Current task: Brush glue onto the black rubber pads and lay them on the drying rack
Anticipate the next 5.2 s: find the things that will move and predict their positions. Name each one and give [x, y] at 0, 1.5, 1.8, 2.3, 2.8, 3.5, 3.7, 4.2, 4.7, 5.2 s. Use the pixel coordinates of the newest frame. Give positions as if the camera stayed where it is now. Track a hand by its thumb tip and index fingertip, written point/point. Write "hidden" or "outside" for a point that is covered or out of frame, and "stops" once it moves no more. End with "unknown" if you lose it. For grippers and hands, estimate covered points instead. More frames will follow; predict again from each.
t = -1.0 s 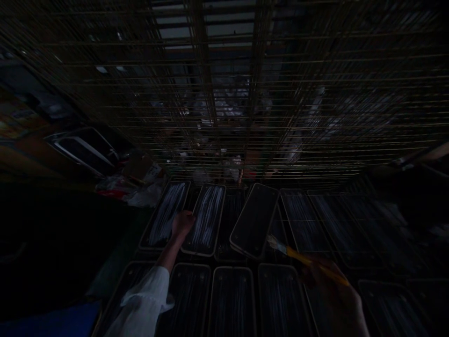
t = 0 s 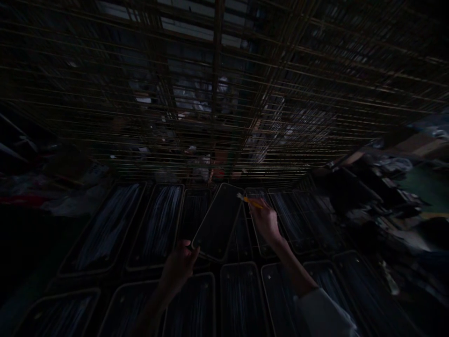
yellow-handled glue brush: [252, 201] [231, 217] [230, 238] [227, 258] [227, 204] [221, 260] [260, 271] [365, 296] [416, 304] [381, 285]
black rubber pad: [218, 222] [219, 220] [219, 221] [218, 221] [217, 221] [218, 221] [220, 223] [269, 213] [290, 216] [278, 218]
left hand: [199, 248]/[193, 244] [195, 243]/[193, 249] [195, 244]/[193, 250] [195, 244]/[193, 249] [194, 244]/[193, 250] [195, 245]/[193, 251] [198, 244]/[195, 249] [255, 219]/[247, 222] [286, 237]/[279, 241] [275, 247]/[271, 248]
right hand: [253, 204]/[248, 201] [231, 222]/[227, 219] [234, 242]/[227, 238] [231, 264]/[223, 258] [227, 207]/[223, 205] [226, 259]/[220, 255] [268, 276]/[261, 269] [384, 307]/[367, 294] [438, 314]/[419, 304] [402, 295]/[384, 285]

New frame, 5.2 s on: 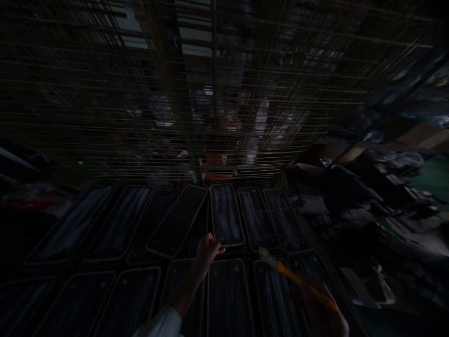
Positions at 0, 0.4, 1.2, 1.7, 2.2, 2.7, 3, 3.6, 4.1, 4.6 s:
yellow-handled glue brush: [293, 276] [241, 241] [196, 195] [195, 193] [170, 252] [184, 202] [154, 259] [166, 223] [171, 223] [176, 232]
left hand: [221, 242]/[214, 243] [176, 240]/[174, 239] [156, 241]/[153, 248] [155, 243]/[153, 247] [157, 244]/[154, 246] [155, 245]/[155, 246] stops
right hand: [303, 284]/[300, 277] [244, 244]/[242, 239] [195, 197]/[193, 195] [194, 195]/[192, 194] [171, 254]/[165, 251] [183, 205]/[181, 203] [158, 265]/[151, 260] [167, 228]/[163, 225] [170, 232]/[166, 229] [175, 234]/[172, 231]

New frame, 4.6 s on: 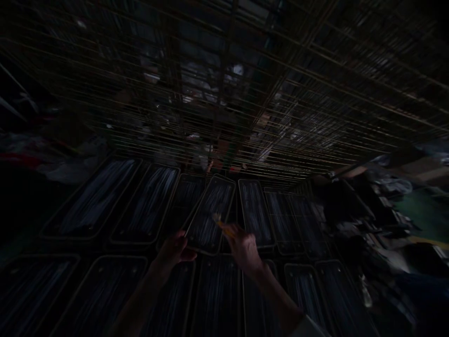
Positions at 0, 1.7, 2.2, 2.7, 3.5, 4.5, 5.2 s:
yellow-handled glue brush: [226, 228] hidden [339, 277] [244, 196] [231, 187] [227, 185] [224, 218]
black rubber pad: [211, 214] [285, 216] stops
left hand: [192, 236]/[188, 232] [298, 244]/[290, 240] [243, 250]/[239, 245] [189, 226]/[188, 225] [199, 232]/[198, 235] [197, 233]/[197, 235] [196, 234]/[197, 235]

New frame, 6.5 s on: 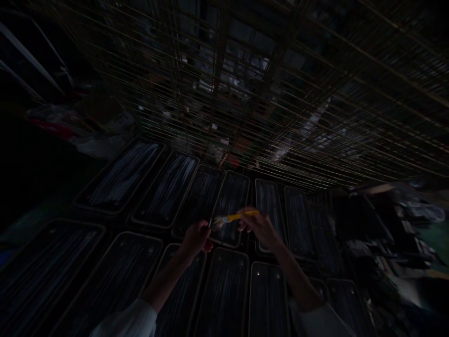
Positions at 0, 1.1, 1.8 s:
yellow-handled glue brush: [234, 217] [250, 207] [271, 245]
left hand: [210, 229]/[212, 229] [211, 229]/[213, 226] [204, 219]/[199, 215]
right hand: [243, 214]/[239, 214] [252, 213]/[247, 208] [275, 253]/[270, 244]

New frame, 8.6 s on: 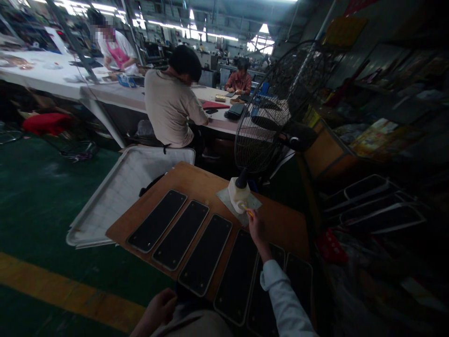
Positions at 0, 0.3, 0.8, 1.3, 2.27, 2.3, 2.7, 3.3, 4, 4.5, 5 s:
yellow-handled glue brush: [248, 213] [247, 221] [221, 243] [165, 206] [139, 229] [135, 233] [156, 196] [121, 236] [139, 211] [130, 220] [160, 212]
left hand: [181, 294]/[175, 302] [180, 287]/[174, 292] [166, 277]/[162, 284] [126, 245]/[125, 250] [128, 236]/[125, 243] [128, 236]/[125, 243] [128, 235]/[124, 242] [127, 237]/[124, 241] stops
right hand: [249, 213]/[246, 212] [246, 223]/[243, 221] [226, 246]/[224, 242] [165, 210]/[164, 207] [136, 234]/[135, 232] [133, 237]/[132, 235] [155, 200]/[155, 198] [123, 237]/[121, 234] [136, 215]/[137, 214] [128, 225]/[127, 223] [159, 216]/[159, 214]

